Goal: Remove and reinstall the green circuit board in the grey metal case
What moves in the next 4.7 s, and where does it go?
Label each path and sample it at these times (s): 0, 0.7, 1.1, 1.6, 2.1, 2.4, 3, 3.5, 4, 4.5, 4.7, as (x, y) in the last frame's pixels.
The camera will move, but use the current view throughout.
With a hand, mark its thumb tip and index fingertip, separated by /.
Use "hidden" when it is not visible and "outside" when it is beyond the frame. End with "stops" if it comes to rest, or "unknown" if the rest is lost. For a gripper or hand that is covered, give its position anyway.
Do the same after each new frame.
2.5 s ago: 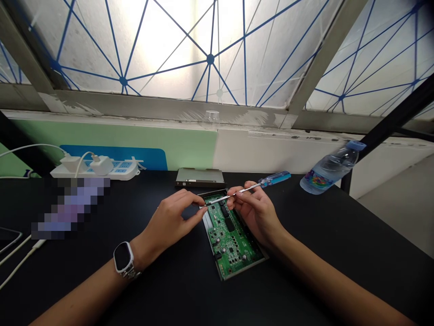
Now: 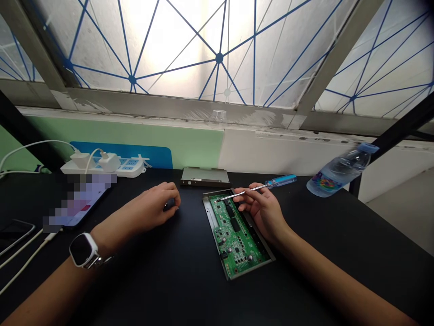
green circuit board: (237, 236) (237, 236) (237, 236) (237, 236) (230, 239) (224, 238) (221, 236) (222, 236) (218, 232) (215, 232) (214, 229)
grey metal case tray: (237, 238) (237, 238) (237, 238) (237, 238) (231, 240) (226, 240) (225, 236) stops
blue-handled screwdriver: (260, 187) (260, 188) (260, 188) (259, 187) (259, 191) (256, 185) (256, 216) (251, 212) (236, 187) stops
left hand: (174, 207)/(177, 209) (169, 210)/(175, 203) (174, 204)/(174, 209) (168, 206)/(171, 211) (190, 196)/(194, 192) (202, 192)/(207, 194) (212, 215)/(207, 183) (210, 282)/(215, 190) unknown
right hand: (243, 188)/(253, 187) (242, 189)/(251, 188) (241, 190)/(251, 189) (241, 189)/(251, 188) (241, 192)/(250, 190) (244, 180)/(246, 184) (250, 211)/(251, 212) (239, 208)/(247, 210) (221, 215)/(230, 223) (220, 211)/(228, 222) (218, 210)/(227, 222)

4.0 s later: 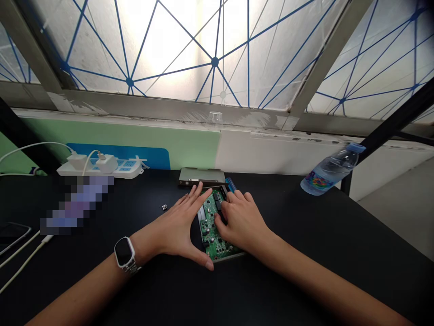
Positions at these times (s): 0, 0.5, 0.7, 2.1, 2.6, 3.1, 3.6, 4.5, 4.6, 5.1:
green circuit board: (215, 231) (212, 230) (211, 228) (222, 213) (223, 209) (226, 209) (218, 191) (215, 207) (218, 204) (210, 204)
right hand: (217, 214)/(227, 221) (216, 210)/(224, 221) (215, 209)/(223, 220) (222, 198)/(221, 205) (234, 200)/(229, 197) (234, 200)/(229, 191) (241, 211)/(239, 218) (222, 233)/(215, 222) (225, 225)/(227, 236) (229, 205)/(230, 197)

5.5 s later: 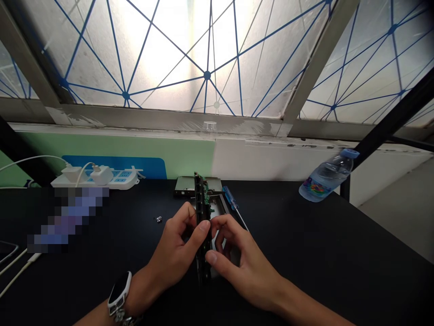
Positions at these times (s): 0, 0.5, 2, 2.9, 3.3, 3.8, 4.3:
green circuit board: (203, 225) (210, 212) (203, 210) (200, 205) (204, 205) (202, 204) (204, 217)
left hand: (205, 218)/(192, 233) (208, 221)/(206, 233) (178, 200)/(180, 196) (167, 186)/(180, 192) (165, 183)/(189, 193) (156, 185)/(183, 198) (158, 194)/(175, 178)
right hand: (203, 254)/(208, 233) (208, 252)/(206, 221) (240, 207)/(231, 207) (229, 218)/(231, 209) (236, 210)/(236, 209) (250, 195)/(237, 206) (238, 206)/(236, 198)

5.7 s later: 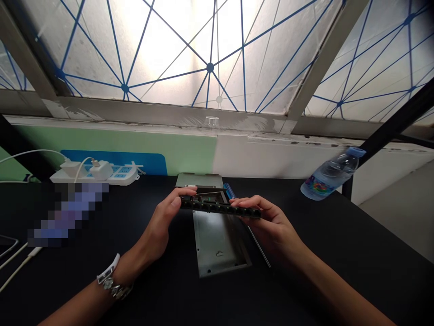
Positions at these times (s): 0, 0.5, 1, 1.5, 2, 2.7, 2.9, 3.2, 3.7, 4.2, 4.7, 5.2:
green circuit board: (218, 207) (212, 226) (210, 215) (212, 210) (221, 215) (239, 229) (240, 227) (235, 220) (215, 218) (207, 236) (197, 228) (193, 227)
left hand: (180, 193)/(199, 195) (199, 209)/(207, 212) (203, 210)/(205, 200) (197, 199)/(205, 198) (209, 218)/(218, 196) (214, 225)/(221, 206) (211, 231)/(216, 230) (217, 238)/(220, 243) (201, 203)/(218, 200) (196, 203)/(216, 219) (185, 194)/(217, 199) (171, 192)/(215, 199)
right hand: (243, 214)/(243, 207) (248, 220)/(249, 215) (243, 199)/(229, 189) (231, 217)/(236, 183) (229, 217)/(229, 186) (227, 233)/(219, 208) (228, 229)/(221, 199) (232, 218)/(230, 191) (230, 221)/(229, 193) (213, 308)/(215, 210) (202, 284)/(196, 230) (206, 273)/(201, 253)

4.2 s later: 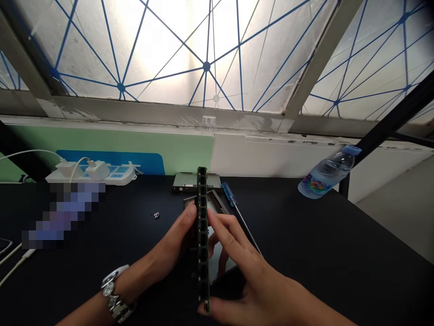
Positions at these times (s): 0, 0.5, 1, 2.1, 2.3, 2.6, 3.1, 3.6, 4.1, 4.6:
green circuit board: (203, 235) (193, 227) (189, 226) (203, 195) (204, 193) (200, 198) (203, 195) (203, 206) (203, 196) (198, 197)
left hand: (192, 202)/(213, 219) (181, 193)/(214, 198) (167, 191)/(212, 198) (167, 182)/(187, 190) (166, 178)/(179, 194) (163, 179)/(164, 211) (168, 179)/(159, 210) (172, 180)/(180, 186) (178, 184)/(180, 192) (161, 173)/(183, 186)
right hand: (209, 306)/(211, 209) (197, 283)/(192, 229) (201, 272)/(196, 252) (236, 212)/(233, 215) (238, 206)/(238, 212) (235, 202)/(235, 208) (236, 202)/(234, 202) (241, 198)/(235, 198) (237, 202)/(234, 197) (242, 194)/(234, 200)

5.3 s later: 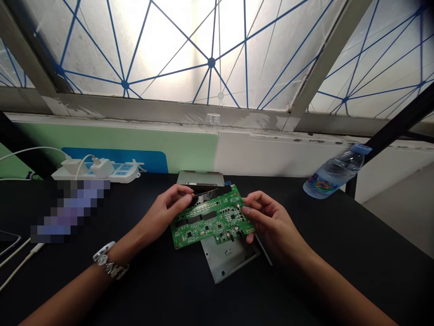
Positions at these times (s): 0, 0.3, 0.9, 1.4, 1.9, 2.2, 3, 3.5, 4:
green circuit board: (209, 216) (214, 200) (200, 208) (192, 220) (191, 216) (216, 216) (242, 226) (234, 211) (219, 226)
grey metal case tray: (223, 238) (223, 238) (223, 238) (223, 238) (223, 238) (223, 238) (223, 238) (217, 232) (216, 233)
left hand: (189, 192)/(192, 192) (195, 199)/(194, 201) (187, 187)/(195, 180) (191, 199)/(208, 196) (186, 194)/(206, 192) (201, 203)/(206, 180) (189, 207)/(212, 188) (217, 259)/(204, 266) (195, 203)/(198, 206)
right hand: (243, 207)/(247, 204) (248, 202)/(254, 181) (223, 240)/(218, 205) (216, 287)/(205, 216) (216, 289)/(203, 228) (224, 240)/(222, 207) (227, 237)/(217, 228) (231, 215)/(227, 213) (236, 221)/(228, 209)

